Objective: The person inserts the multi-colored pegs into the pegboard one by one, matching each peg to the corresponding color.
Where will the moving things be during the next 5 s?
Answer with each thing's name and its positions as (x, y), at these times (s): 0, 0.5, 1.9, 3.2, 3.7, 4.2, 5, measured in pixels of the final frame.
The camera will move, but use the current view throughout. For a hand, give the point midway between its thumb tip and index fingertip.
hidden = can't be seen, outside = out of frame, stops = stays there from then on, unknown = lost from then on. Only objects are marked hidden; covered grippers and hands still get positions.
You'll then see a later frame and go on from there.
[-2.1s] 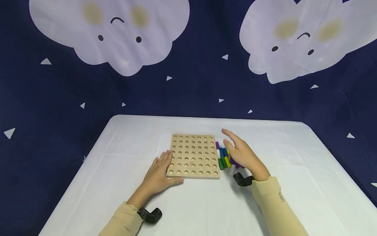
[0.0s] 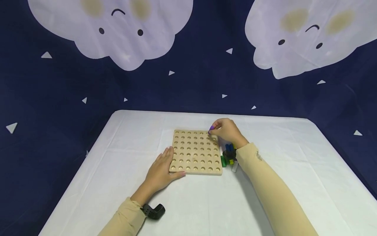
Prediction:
purple peg: hidden hidden (236, 157) (233, 144) (220, 129) (215, 129) (215, 130)
right hand: (212, 132) (208, 133) (239, 160) (233, 148) (220, 132) (215, 132) (231, 136)

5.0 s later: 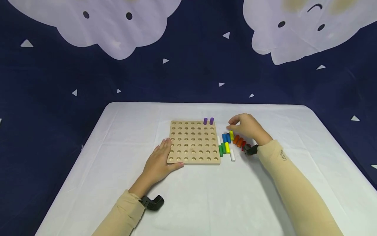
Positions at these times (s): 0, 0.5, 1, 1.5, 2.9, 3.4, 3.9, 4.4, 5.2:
yellow peg: (232, 135) (231, 134) (230, 132) (225, 124) (207, 125) stops
right hand: (229, 127) (233, 137) (231, 135) (225, 128) (207, 128) (206, 129) (222, 132) (229, 148) (232, 148)

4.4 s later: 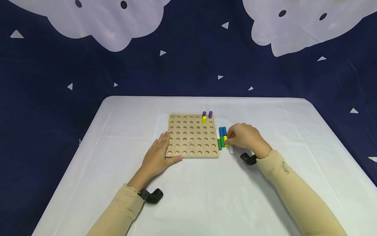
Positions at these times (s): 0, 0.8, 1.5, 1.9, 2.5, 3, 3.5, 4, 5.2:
yellow peg: (226, 140) (226, 137) (217, 116) (212, 118) stops
blue peg: (224, 131) (224, 131) (224, 131) (224, 131) (224, 131) (224, 131) (224, 130) (224, 127) (217, 120)
right hand: (228, 142) (230, 142) (218, 118) (213, 120) (212, 121) (216, 120) (227, 131) (228, 129) (217, 122)

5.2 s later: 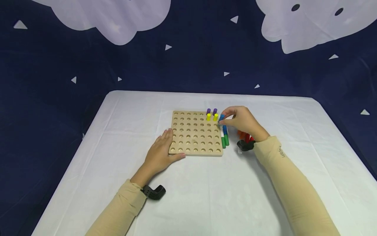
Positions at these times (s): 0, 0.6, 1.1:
blue peg: (221, 118) (210, 121) (209, 122)
right hand: (221, 120) (210, 123) (209, 125)

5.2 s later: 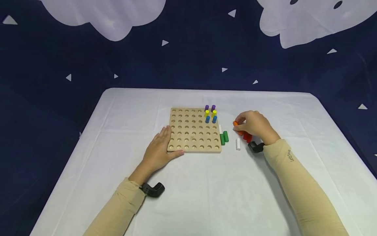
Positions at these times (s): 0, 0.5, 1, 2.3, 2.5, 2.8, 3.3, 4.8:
orange peg: (236, 124) (232, 126) (226, 121) (208, 124) stops
orange peg: (241, 132) (241, 132) (241, 132) (241, 132) (241, 132) (239, 128) (233, 124) (216, 122)
right hand: (236, 127) (233, 128) (225, 124) (229, 122) (239, 127) (240, 133) (234, 130) (216, 126)

